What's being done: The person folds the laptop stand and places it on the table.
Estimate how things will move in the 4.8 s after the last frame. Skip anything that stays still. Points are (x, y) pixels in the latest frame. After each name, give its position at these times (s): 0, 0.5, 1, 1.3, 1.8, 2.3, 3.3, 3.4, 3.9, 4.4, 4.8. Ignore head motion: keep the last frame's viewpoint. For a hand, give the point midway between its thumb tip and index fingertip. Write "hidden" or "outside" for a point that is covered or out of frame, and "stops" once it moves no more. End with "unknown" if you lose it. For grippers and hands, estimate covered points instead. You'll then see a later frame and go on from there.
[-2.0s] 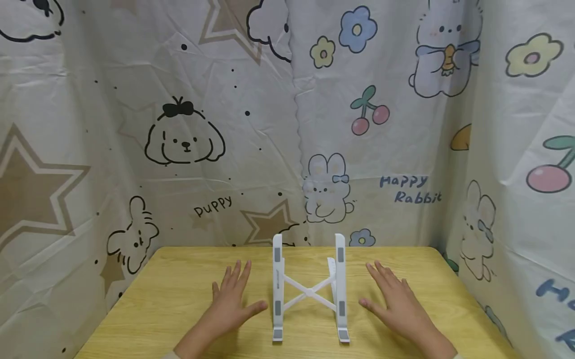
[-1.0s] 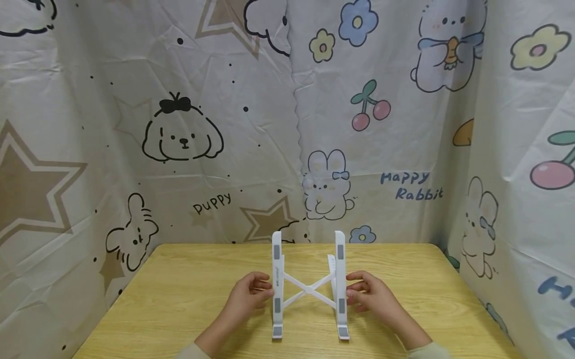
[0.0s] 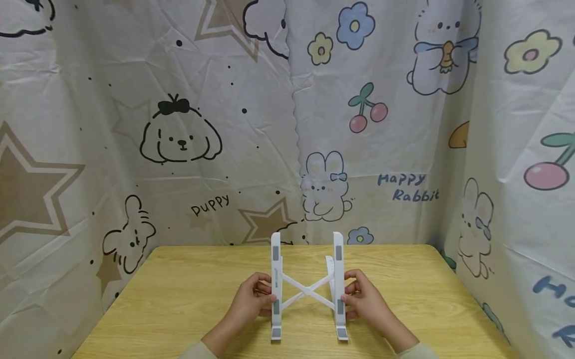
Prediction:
white folding laptop stand: (307, 290) (308, 289) (308, 286) (308, 284) stops
left hand: (275, 286) (277, 286) (279, 284) (281, 284) (283, 283) (286, 281) (292, 281) (293, 281) (297, 280) stops
right hand: (340, 284) (339, 284) (337, 283) (336, 283) (333, 283) (330, 282) (320, 281) (319, 281) (315, 280) stops

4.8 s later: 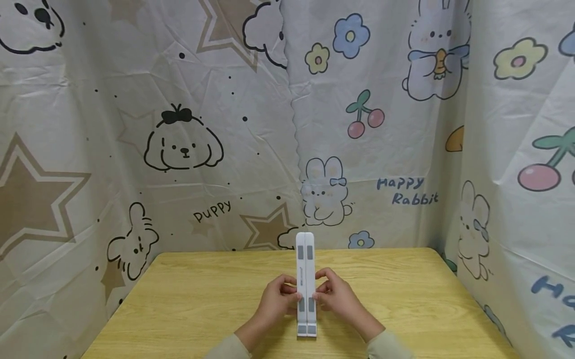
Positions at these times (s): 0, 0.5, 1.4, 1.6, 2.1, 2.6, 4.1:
white folding laptop stand: (306, 284) (307, 284) (311, 286) (313, 285) (320, 287) (321, 288) (331, 293)
left hand: (300, 288) (302, 314) (304, 319) (303, 318) (305, 314) (306, 320) (304, 316)
right hand: (312, 284) (314, 237) (312, 240) (317, 241) (329, 244) (329, 241) (346, 254)

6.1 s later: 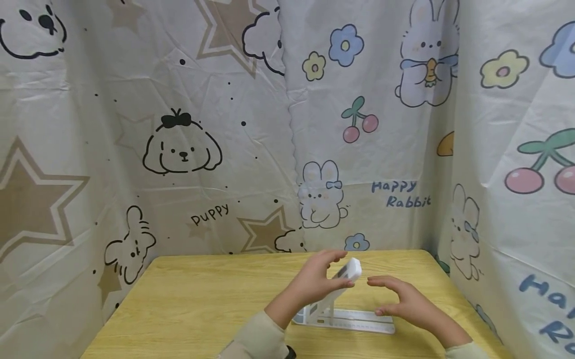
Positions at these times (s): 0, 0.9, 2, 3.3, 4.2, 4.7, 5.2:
left hand: (349, 264) (358, 264) (353, 262) (346, 262) (339, 263) (331, 265) (323, 265)
right hand: (367, 291) (381, 316) (376, 333) (366, 332) (356, 341) (349, 343) (339, 344)

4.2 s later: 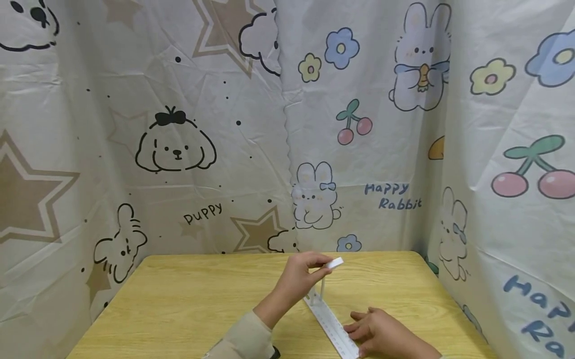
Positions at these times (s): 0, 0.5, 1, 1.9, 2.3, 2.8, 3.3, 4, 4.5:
white folding laptop stand: (323, 300) (318, 301) (314, 301) (306, 300) stops
left hand: (332, 263) (324, 265) (315, 265) (302, 264) (301, 264) (298, 267) (293, 282) (297, 299) (298, 299)
right hand: (347, 340) (340, 342) (330, 344) (315, 343) (313, 343) (316, 317) (314, 294) (309, 298) (309, 296)

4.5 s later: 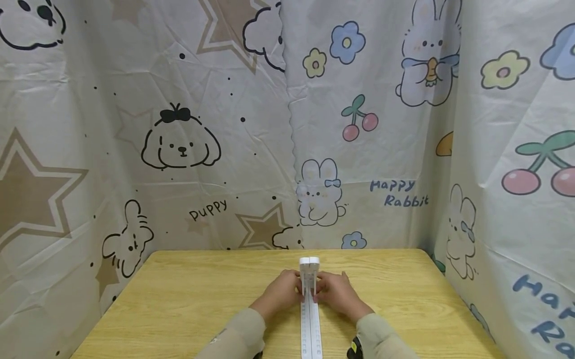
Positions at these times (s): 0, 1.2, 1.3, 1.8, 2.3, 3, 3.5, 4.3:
white folding laptop stand: (309, 296) (310, 296) (310, 296) (310, 297) (312, 300) (312, 310) (312, 315) (312, 317)
left hand: (302, 296) (305, 271) (305, 271) (305, 274) (305, 286) (306, 304) (307, 314) (309, 321)
right hand: (314, 293) (312, 272) (313, 272) (314, 274) (315, 285) (314, 300) (315, 310) (314, 312)

